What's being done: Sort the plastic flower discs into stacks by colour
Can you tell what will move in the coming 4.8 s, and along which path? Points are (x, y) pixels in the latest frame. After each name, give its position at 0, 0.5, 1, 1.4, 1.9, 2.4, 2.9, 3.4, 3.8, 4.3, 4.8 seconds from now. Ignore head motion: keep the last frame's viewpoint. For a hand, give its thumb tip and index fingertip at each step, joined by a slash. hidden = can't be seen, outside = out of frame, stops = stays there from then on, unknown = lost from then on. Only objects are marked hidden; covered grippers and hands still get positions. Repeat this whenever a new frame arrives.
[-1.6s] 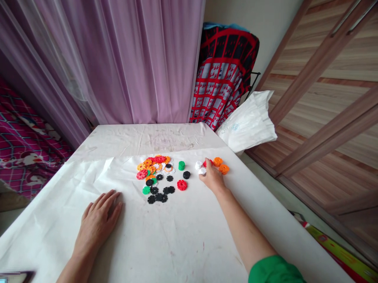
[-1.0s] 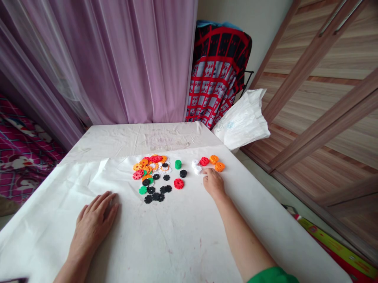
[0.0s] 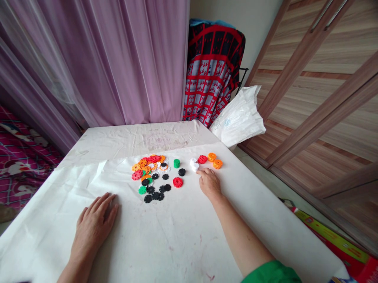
pile of mixed-colour flower discs: (150, 174) (150, 174) (150, 174) (150, 174) (150, 174) (150, 174) (150, 174) (150, 174) (150, 174) (154, 173) (148, 194)
left hand: (115, 204)/(114, 196) (114, 204)/(115, 196) (114, 206)/(115, 196) (114, 205)/(115, 196) (114, 205)/(114, 196) (114, 205)/(115, 196) (116, 206)/(114, 197) (124, 212)/(118, 200) (138, 174)/(135, 166) (162, 169)/(162, 162) (158, 181)/(160, 168)
right hand: (203, 177)/(196, 173) (202, 177)/(196, 172) (201, 176)/(195, 171) (202, 175)/(197, 172) (191, 166)/(200, 159) (194, 167)/(201, 159) (196, 189)/(193, 184) (195, 191)/(190, 190) (197, 183)/(192, 182) (196, 185)/(191, 186) (195, 186)/(190, 186)

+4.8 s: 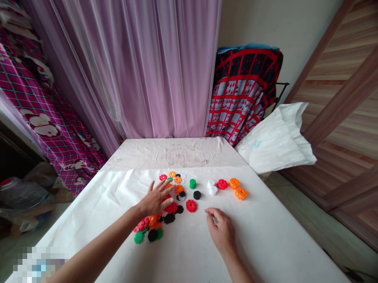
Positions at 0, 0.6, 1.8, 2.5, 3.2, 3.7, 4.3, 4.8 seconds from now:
pile of mixed-colour flower discs: (161, 211) (163, 210) (169, 205) (165, 207) stops
stack of red flower discs: (191, 205) (191, 205) (202, 210) stops
red flower disc: hidden hidden (178, 211) (178, 211) (177, 211) (180, 217) (203, 208) (204, 210)
left hand: (172, 199)/(176, 185) (177, 196)/(182, 188) (170, 222)/(161, 199) (135, 212)/(137, 202) (138, 213)/(140, 203) stops
right hand: (210, 215)/(205, 213) (211, 214)/(205, 212) (202, 211)/(202, 206) (180, 214)/(182, 211) (178, 215)/(177, 213) (179, 220)/(179, 213) (203, 211)/(204, 201) (201, 211)/(198, 203)

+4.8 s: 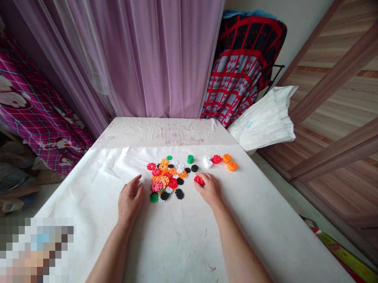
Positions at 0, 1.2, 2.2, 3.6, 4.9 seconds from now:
black flower disc: (180, 194) (180, 194) (180, 194) (180, 194) (192, 179)
right hand: (197, 181)/(195, 175) (199, 178)/(200, 169) (200, 183)/(199, 173) (200, 181)/(199, 169) (192, 182)/(190, 177)

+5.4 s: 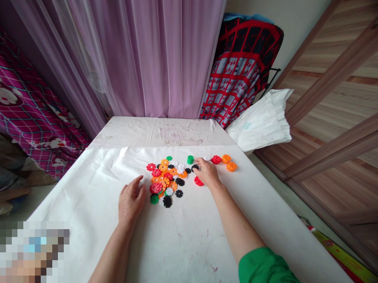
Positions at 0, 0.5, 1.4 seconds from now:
black flower disc: (179, 193) (179, 193) (196, 166)
right hand: (195, 169)/(194, 162) (190, 186)/(187, 186) (197, 168)/(197, 161)

